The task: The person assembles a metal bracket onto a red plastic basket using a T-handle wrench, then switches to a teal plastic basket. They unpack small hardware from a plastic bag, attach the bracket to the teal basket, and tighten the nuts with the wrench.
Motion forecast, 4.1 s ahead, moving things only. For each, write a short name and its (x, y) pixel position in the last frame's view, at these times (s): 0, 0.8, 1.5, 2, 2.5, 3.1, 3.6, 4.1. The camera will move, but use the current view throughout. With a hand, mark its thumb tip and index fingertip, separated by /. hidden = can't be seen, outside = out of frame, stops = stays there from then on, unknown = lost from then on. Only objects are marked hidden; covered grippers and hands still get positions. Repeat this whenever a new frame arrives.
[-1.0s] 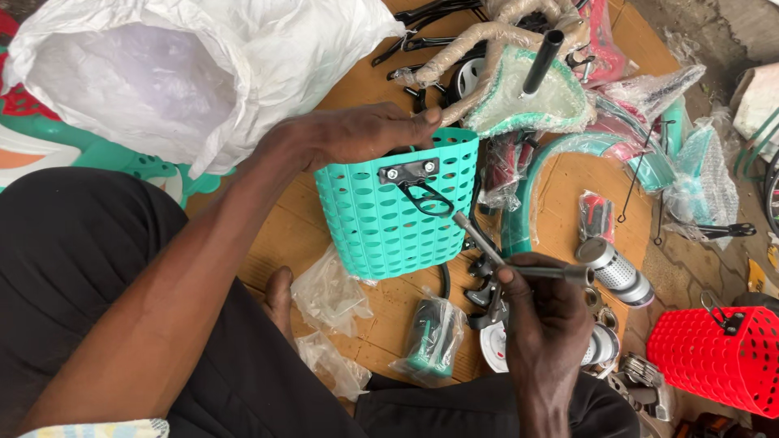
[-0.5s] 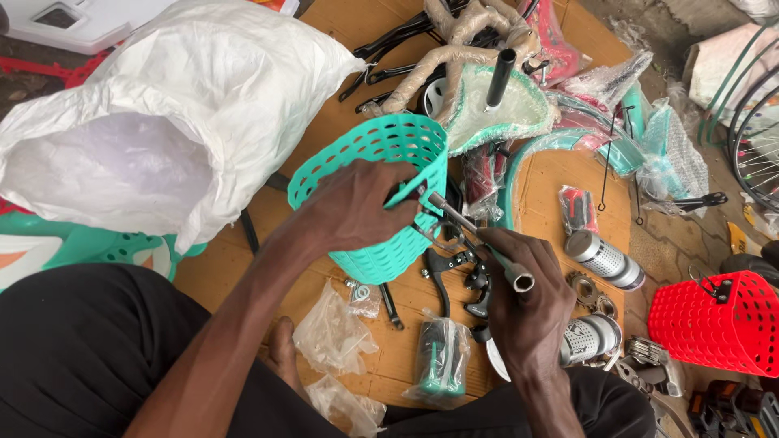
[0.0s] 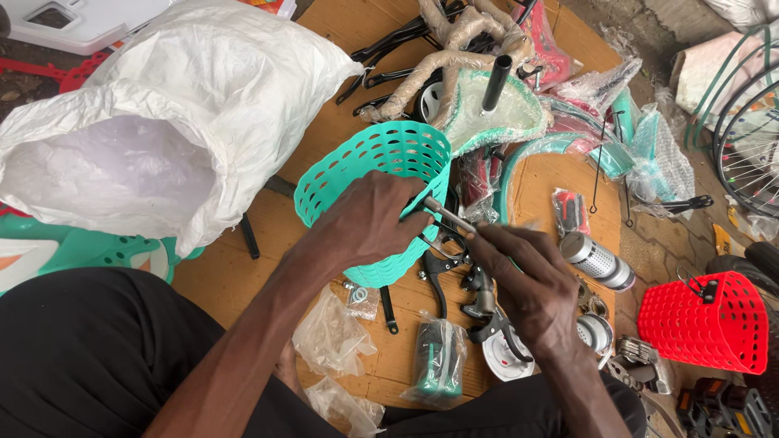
teal plastic basket with black bracket: (372, 198) (375, 201) (373, 194) (354, 132) (355, 136) (347, 132) (358, 137) (359, 139)
metal three-way socket wrench: (477, 236) (487, 241) (490, 239) (457, 200) (459, 196) (458, 219) (458, 211) (437, 220)
left hand: (426, 220)/(409, 209) (429, 221)/(411, 218) (427, 215)/(414, 214) (406, 170)/(396, 165) (399, 178)/(393, 168) (403, 196)/(378, 162) (381, 197)/(371, 182) (382, 194)/(372, 188)
right hand: (478, 252)/(470, 237) (499, 261)/(498, 222) (501, 220)/(483, 262) (465, 212)/(473, 187) (464, 185)/(457, 222) (455, 216)/(449, 203) (452, 221)/(453, 202) (436, 228)/(421, 206)

